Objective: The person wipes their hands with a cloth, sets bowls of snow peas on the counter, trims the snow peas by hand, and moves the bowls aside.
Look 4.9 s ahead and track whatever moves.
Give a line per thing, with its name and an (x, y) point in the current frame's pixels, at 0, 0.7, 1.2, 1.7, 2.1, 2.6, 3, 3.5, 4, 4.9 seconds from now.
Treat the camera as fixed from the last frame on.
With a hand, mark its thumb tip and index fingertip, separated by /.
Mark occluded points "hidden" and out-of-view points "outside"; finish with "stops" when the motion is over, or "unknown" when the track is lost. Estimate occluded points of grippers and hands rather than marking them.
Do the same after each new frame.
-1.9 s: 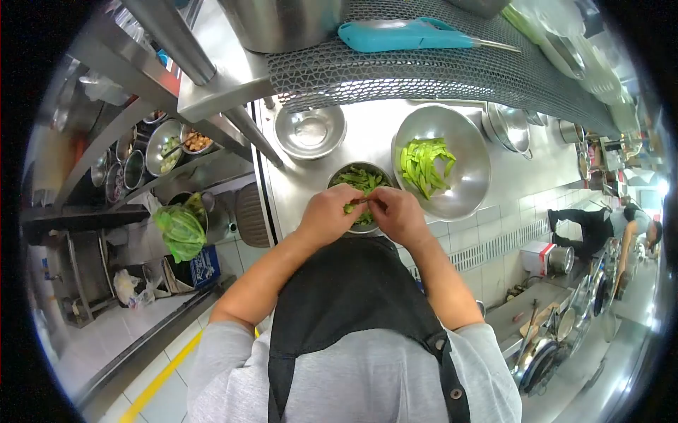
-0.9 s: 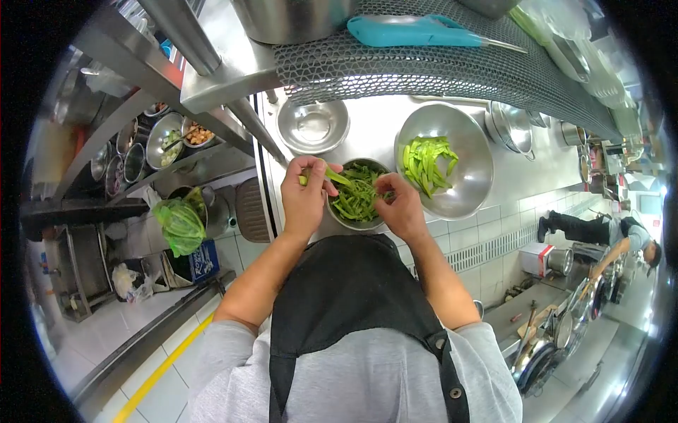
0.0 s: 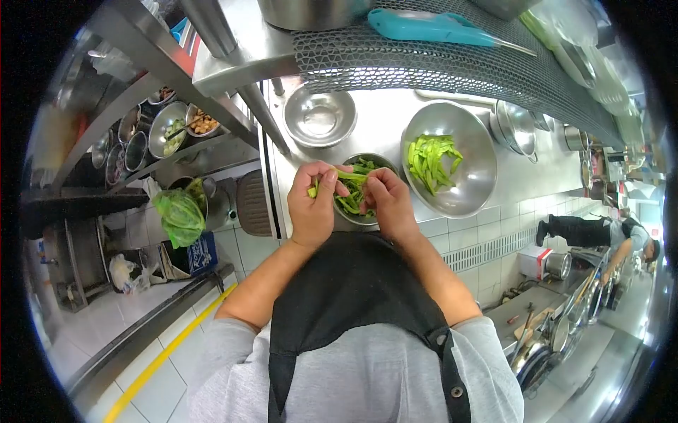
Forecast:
handful of green snow peas: (337, 179) (315, 180) (302, 207) (354, 199) (333, 180) (314, 194) (311, 198) (344, 203) (350, 210) (325, 178)
left hand: (329, 172)/(329, 169) (337, 174)/(332, 171) (304, 178)/(308, 181) (360, 200)/(356, 191) (350, 178)/(349, 176) (317, 176)/(318, 175) (326, 186)/(325, 188) (352, 206)/(350, 195) (356, 211)/(353, 203) (327, 172)/(327, 174)
right hand: (365, 177)/(362, 182) (376, 182)/(373, 184) (351, 206)/(350, 199) (371, 193)/(372, 190) (373, 190)/(372, 190) (371, 192)/(370, 185) (358, 214)/(358, 210) (363, 207)/(364, 202) (367, 205)/(367, 201) (375, 193)/(375, 190)

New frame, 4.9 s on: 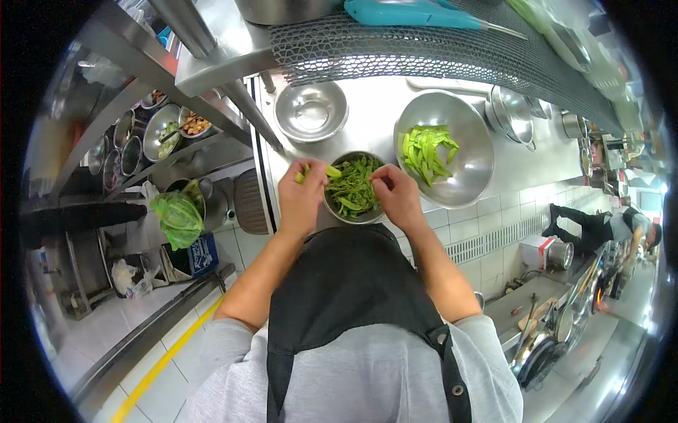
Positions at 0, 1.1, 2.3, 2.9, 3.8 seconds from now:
handful of green snow peas: (317, 172) (343, 197) (295, 165) (290, 181) (305, 165)
left hand: (318, 165)/(318, 168) (347, 201)/(344, 195) (306, 162)/(305, 164) (308, 177)/(307, 178) (319, 163)/(320, 168)
right hand: (369, 186)/(369, 182) (363, 196)/(366, 188) (361, 186)/(362, 182) (342, 184)/(339, 177) (369, 184)/(367, 180)

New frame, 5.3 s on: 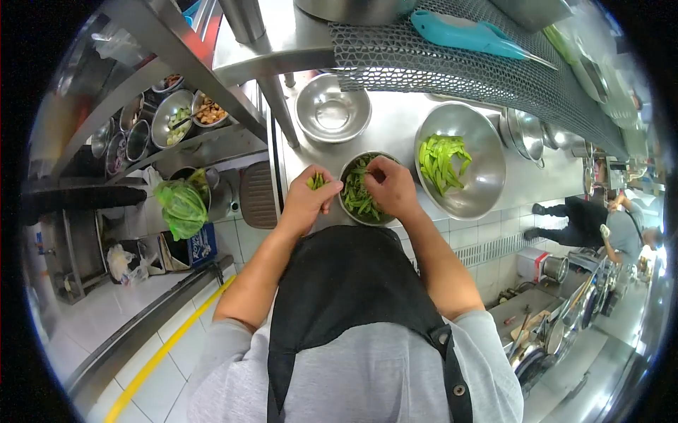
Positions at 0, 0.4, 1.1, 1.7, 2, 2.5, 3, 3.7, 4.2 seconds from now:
handful of green snow peas: (316, 182) (318, 180) (338, 193) (365, 202) (334, 177) (343, 191) (405, 173) hidden hidden
left hand: (334, 182)/(329, 179) (336, 180)/(332, 179) (351, 198)/(347, 188) (370, 201)/(366, 194) (352, 175)/(352, 178) (357, 184)/(355, 184) (409, 149)/(410, 149) (386, 204)/(376, 173) (376, 197)/(367, 181)
right hand: (361, 178)/(366, 174) (354, 188)/(355, 181) (368, 186)/(370, 181) (377, 201)/(380, 196) (388, 201)/(389, 194) (380, 192)/(381, 190) (395, 201)/(390, 193) (430, 221)/(424, 208) (410, 218)/(402, 208)

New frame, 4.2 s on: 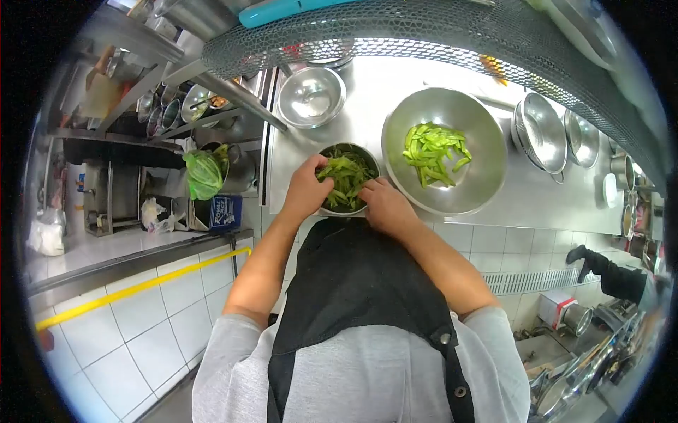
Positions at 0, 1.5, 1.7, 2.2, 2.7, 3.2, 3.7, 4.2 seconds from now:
small bunch of green snow peas: hidden (351, 177) (341, 189) (321, 158) (333, 173) (309, 169) (321, 187) (322, 181)
left hand: (327, 178)/(322, 162) (340, 187)/(341, 180) (344, 188)/(343, 179) (314, 157)/(316, 158) (330, 173)/(328, 170) (303, 164)/(303, 162) (331, 182)/(328, 179) (331, 172)/(329, 170)
right hand: (366, 207)/(359, 196) (363, 184)/(362, 173) (361, 187)/(360, 180) (362, 166)/(357, 166) (350, 177)/(348, 173) (359, 176)/(357, 171) (354, 180)/(351, 168) (352, 173)/(352, 171)

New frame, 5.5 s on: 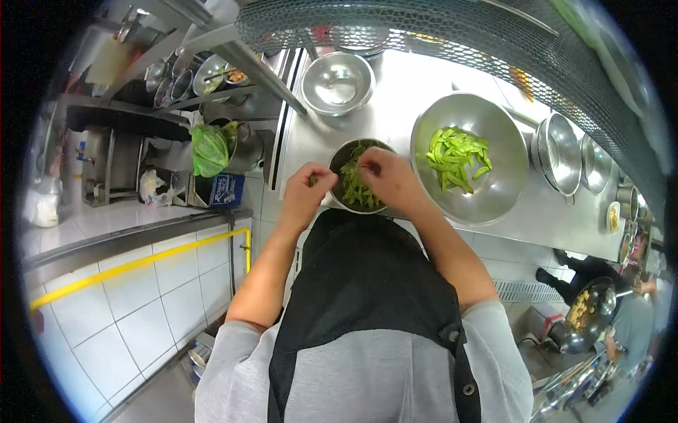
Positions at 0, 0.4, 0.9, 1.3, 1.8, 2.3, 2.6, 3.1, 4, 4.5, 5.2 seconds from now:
small bunch of green snow peas: (314, 180) (356, 179) (357, 186) (343, 176) (341, 165) (327, 171) (308, 172) hidden hidden hidden hidden
green snow pea pod: hidden hidden hidden hidden hidden hidden hidden hidden (357, 199) (364, 184) (357, 180)
left hand: (326, 179)/(325, 174) (357, 181)/(355, 172) (353, 189)/(352, 181) (351, 167)/(348, 165) (332, 156)/(334, 156) (317, 164)/(319, 162) (300, 152)/(304, 152) (411, 148)/(404, 138) (349, 203)/(347, 197) (357, 184)/(358, 178) (356, 186)/(352, 179)
right hand: (359, 173)/(360, 166) (372, 172)/(374, 168) (364, 183)/(365, 181) (372, 175)/(375, 171) (364, 179)/(362, 170) (366, 176)/(366, 171) (368, 188)/(365, 175) (389, 204)/(389, 192) (369, 203)/(370, 195) (387, 185)/(386, 182) (370, 191)/(373, 187)

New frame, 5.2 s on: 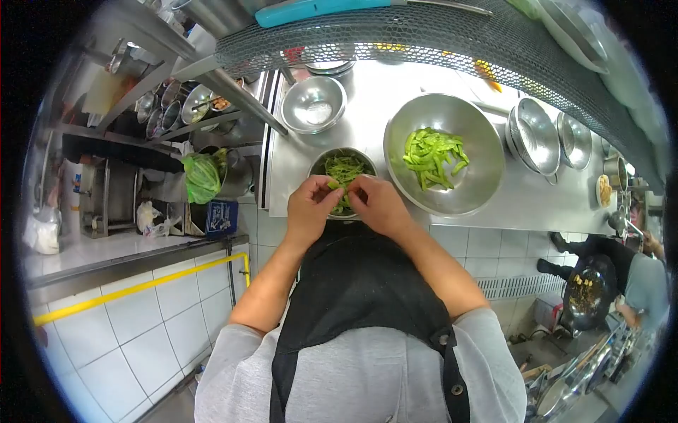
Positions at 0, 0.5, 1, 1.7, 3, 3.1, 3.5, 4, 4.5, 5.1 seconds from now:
green snow pea pod: hidden hidden hidden (346, 183) (332, 155) (335, 159) (325, 165) (340, 176) (392, 146) hidden
left hand: (336, 190)/(331, 185) (375, 153)/(375, 134) (358, 190)/(352, 185) (338, 188)/(336, 183) (329, 158)/(325, 150) (334, 163)/(327, 153) (326, 167)/(319, 160) (325, 169)/(320, 167) (373, 142)/(367, 125) (302, 194)/(295, 196)
right hand: (349, 194)/(352, 190) (347, 190)/(347, 183) (385, 183)/(383, 174) (354, 186)/(353, 181) (345, 176)/(343, 171) (343, 176)/(343, 171) (340, 181)/(343, 179) (348, 178)/(351, 178) (341, 188)/(339, 179) (477, 190)/(489, 181)

